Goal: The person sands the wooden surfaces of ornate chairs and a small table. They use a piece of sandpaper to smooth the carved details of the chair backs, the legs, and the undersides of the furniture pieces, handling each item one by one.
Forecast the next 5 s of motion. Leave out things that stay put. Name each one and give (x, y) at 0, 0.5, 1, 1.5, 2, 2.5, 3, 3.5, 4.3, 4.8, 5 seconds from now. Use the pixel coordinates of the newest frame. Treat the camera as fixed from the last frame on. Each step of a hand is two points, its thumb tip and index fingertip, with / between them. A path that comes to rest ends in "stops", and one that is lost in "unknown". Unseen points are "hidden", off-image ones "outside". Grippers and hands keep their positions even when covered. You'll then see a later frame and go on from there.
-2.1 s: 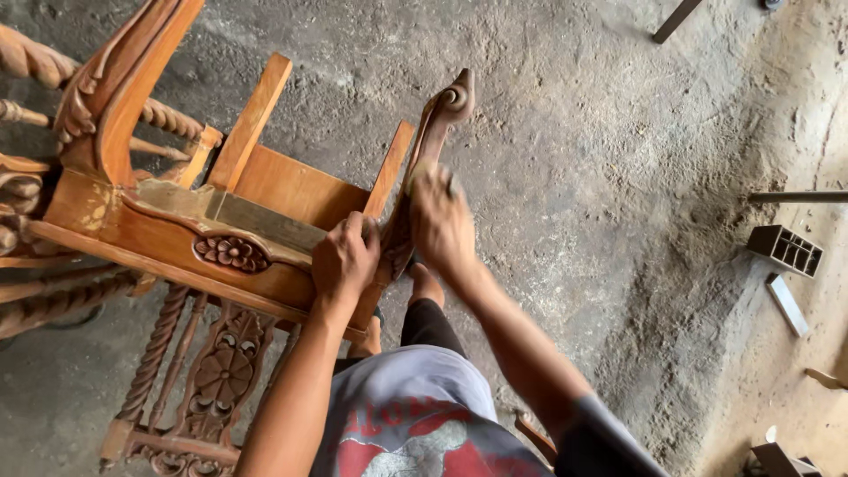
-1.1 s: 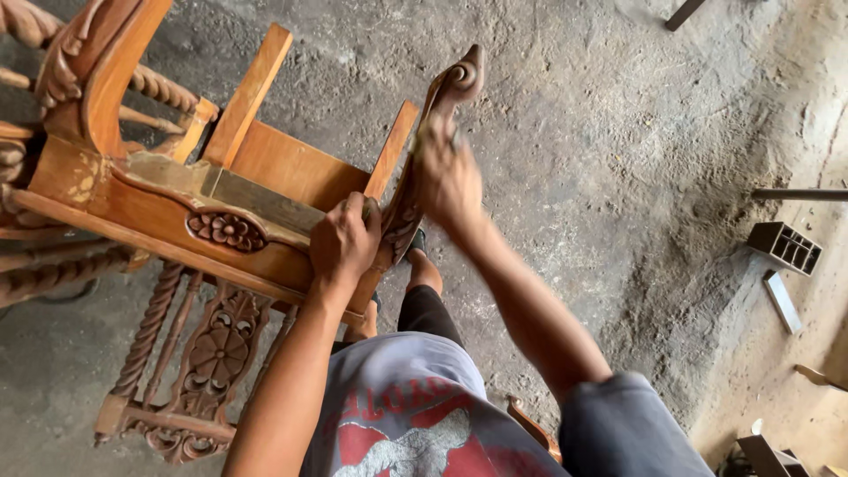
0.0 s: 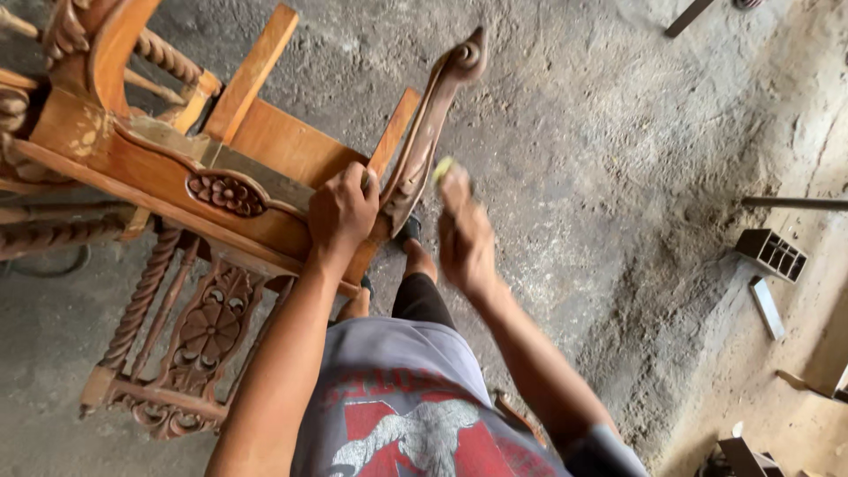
folded yellow and dark sandpaper: (447, 172) (453, 147) (482, 210) (477, 199) (485, 217) (421, 124) (416, 142) (421, 130) (401, 151) (380, 193) (440, 178)
folded yellow and dark sandpaper: (368, 180) (367, 179) (417, 241) (439, 234) (462, 269) (431, 193) (438, 204) (445, 194) (447, 191) (441, 191) (471, 200)
left hand: (373, 170)/(362, 181) (372, 169)/(363, 179) (439, 224)/(431, 219) (457, 212)/(446, 215) (470, 249)/(467, 253) (432, 184)/(420, 187) (425, 198)/(394, 233) (423, 196)/(400, 235) (425, 197)/(409, 251) (423, 197)/(409, 248) (450, 198)/(434, 239)
right hand: (430, 222)/(438, 187) (441, 194)/(439, 164) (507, 196)/(491, 203) (468, 211)/(460, 209) (471, 232)/(468, 228) (434, 146)/(425, 139) (419, 161)/(409, 149) (423, 156)/(416, 143) (400, 174)/(394, 164) (386, 201)/(374, 190) (430, 188)/(422, 199)

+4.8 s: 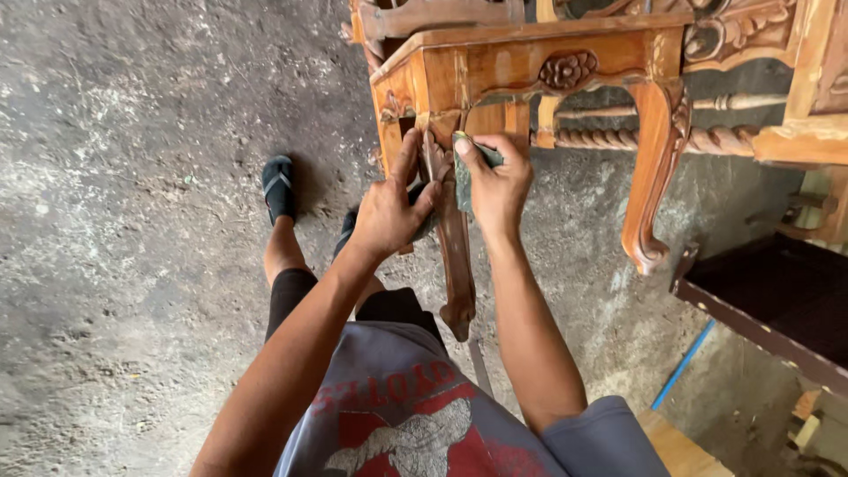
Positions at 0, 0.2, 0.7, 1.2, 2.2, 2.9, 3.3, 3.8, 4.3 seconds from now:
folded yellow and dark sandpaper: (473, 163) (450, 220) (448, 229) (476, 100) (433, 130) (451, 121) (475, 117) (494, 108) (479, 120)
folded yellow and dark sandpaper: (423, 208) (405, 226) (407, 241) (430, 152) (423, 162) (422, 162) (418, 164) (425, 174) (412, 178)
left hand: (436, 190)/(405, 129) (425, 211)/(407, 159) (430, 223)/(421, 217) (453, 149)/(413, 121) (432, 150)/(392, 136) (440, 154)/(397, 147) (428, 157)/(391, 148) (429, 158)/(393, 151) (425, 169)/(407, 159)
right hand: (464, 160)/(478, 161) (450, 203)/(448, 188) (451, 240)/(444, 212) (477, 135)/(468, 103) (439, 136)/(421, 123) (461, 133)/(447, 133) (478, 125)/(462, 123) (491, 134)/(479, 115) (483, 155)/(476, 129)

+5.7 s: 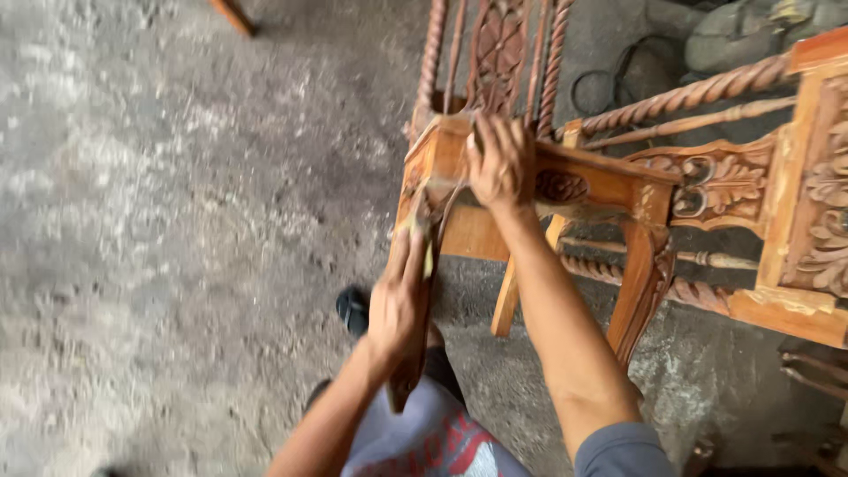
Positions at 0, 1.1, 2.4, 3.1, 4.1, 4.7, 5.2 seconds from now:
folded yellow and dark sandpaper: hidden hidden (461, 169) (459, 174) (489, 162) (486, 184) (490, 180)
folded yellow and dark sandpaper: (425, 245) (402, 222) (416, 186) stops
left hand: (421, 255)/(415, 208) (422, 233)/(430, 215) (417, 192)/(416, 190) stops
right hand: (468, 140)/(478, 112) (473, 148)/(478, 120) (445, 183)/(445, 158) (439, 184)/(440, 155) (453, 176)/(457, 150) (458, 187)/(467, 162) (460, 196)/(462, 167)

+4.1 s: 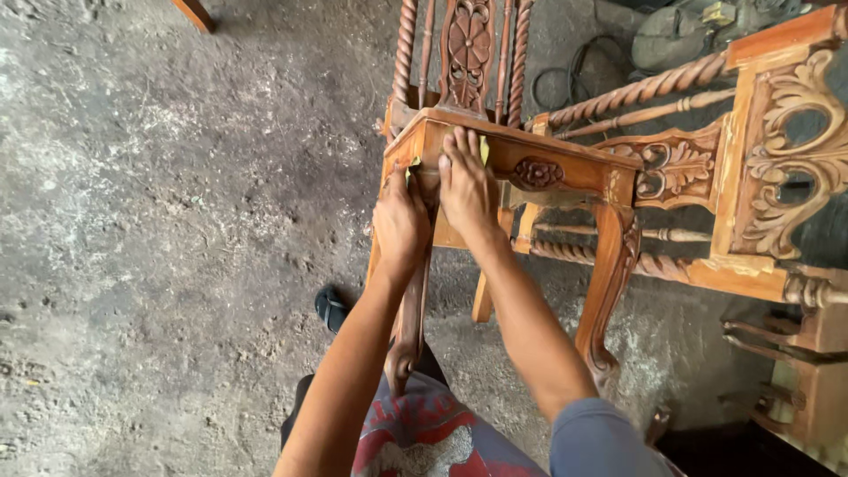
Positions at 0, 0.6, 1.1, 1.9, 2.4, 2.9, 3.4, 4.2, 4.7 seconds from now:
folded yellow and dark sandpaper: (478, 150) (476, 171) (484, 166) (546, 156) (547, 155) (545, 155) (538, 152) (440, 189) (433, 186)
folded yellow and dark sandpaper: (412, 171) (413, 171) (414, 176) (424, 168) (416, 153) (414, 208) (419, 307) (406, 352) (366, 425)
left hand: (414, 179)/(411, 180) (412, 177)/(409, 173) (413, 183)/(411, 177) (426, 180)/(418, 159) (451, 179)/(451, 145) (441, 239)/(447, 202) (426, 332)/(429, 294) (402, 367)/(404, 347) (369, 411)/(371, 392)
right hand: (444, 164)/(448, 139) (449, 175)/(456, 151) (456, 182)/(457, 154) (519, 173)/(518, 150) (526, 169)/(524, 149) (525, 171)/(523, 151) (520, 169)/(518, 150) (426, 204)/(424, 177) (428, 201)/(427, 175)

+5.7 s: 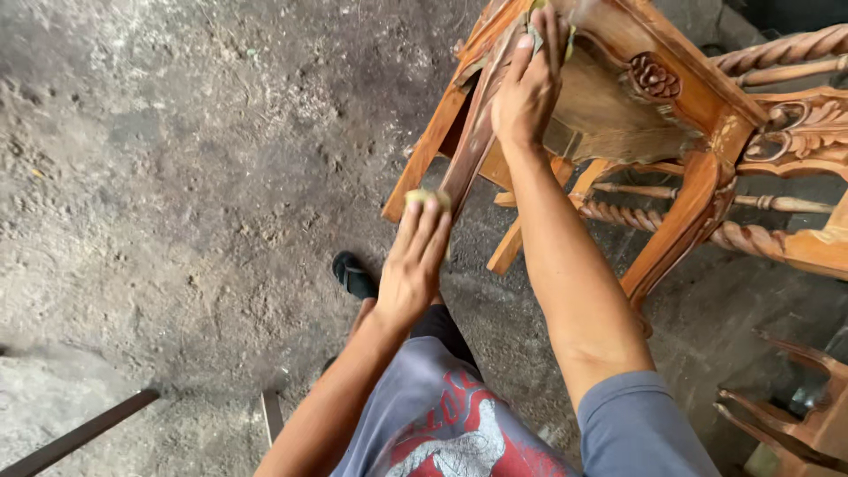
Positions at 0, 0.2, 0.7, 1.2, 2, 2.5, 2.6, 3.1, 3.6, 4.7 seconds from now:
folded yellow and dark sandpaper: (547, 28) (550, 25) (475, 283) (489, 213) (434, 277) (482, 231) (494, 214) (498, 187) (523, 118) (466, 185)
folded yellow and dark sandpaper: (428, 207) (395, 288) (517, 89) (521, 85) (501, 92) (508, 101) (493, 93) (489, 92) (489, 87) (497, 97)
left hand: (406, 253)/(416, 219) (395, 292)/(404, 275) (516, 89)/(528, 45) (518, 100)/(531, 58) (501, 96)/(513, 54) (505, 107)/(519, 71) (497, 100)/(501, 59) (504, 95)/(506, 56) (498, 93)/(503, 56) (506, 96)/(513, 59)
right hand: (535, 39)/(543, 7) (541, 37)/(556, 6) (483, 291)/(478, 263) (487, 234)/(486, 203) (449, 284)/(436, 257) (489, 228)/(493, 201) (483, 238)/(488, 211) (487, 200)/(503, 178) (521, 130)/(526, 106) (465, 214)/(442, 208)

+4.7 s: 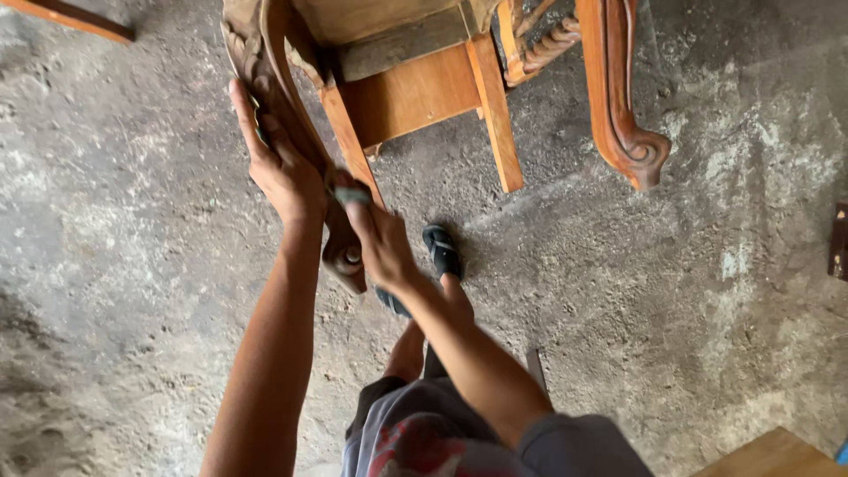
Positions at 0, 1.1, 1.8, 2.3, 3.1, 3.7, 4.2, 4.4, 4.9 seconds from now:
folded yellow and dark sandpaper: (348, 193) (271, 1) outside (293, 90) (262, 20) (257, 18) (323, 76) (287, 71) (350, 178)
left hand: (264, 115)/(231, 83) (274, 124)/(244, 97) (273, 117)/(236, 87) (265, 116)/(225, 75) (269, 117)/(226, 83) (265, 114)/(222, 81) (270, 122)/(219, 81) (258, 124)/(215, 78) (262, 125)/(221, 82)
right hand: (365, 221)/(355, 226) (217, 34)/(266, 52) (203, 25)/(234, 10) (247, 96)/(257, 49) (249, 42)/(255, 4) (250, 37)/outside (309, 53)/(291, 25) (296, 81)/(288, 64) (355, 197)/(346, 191)

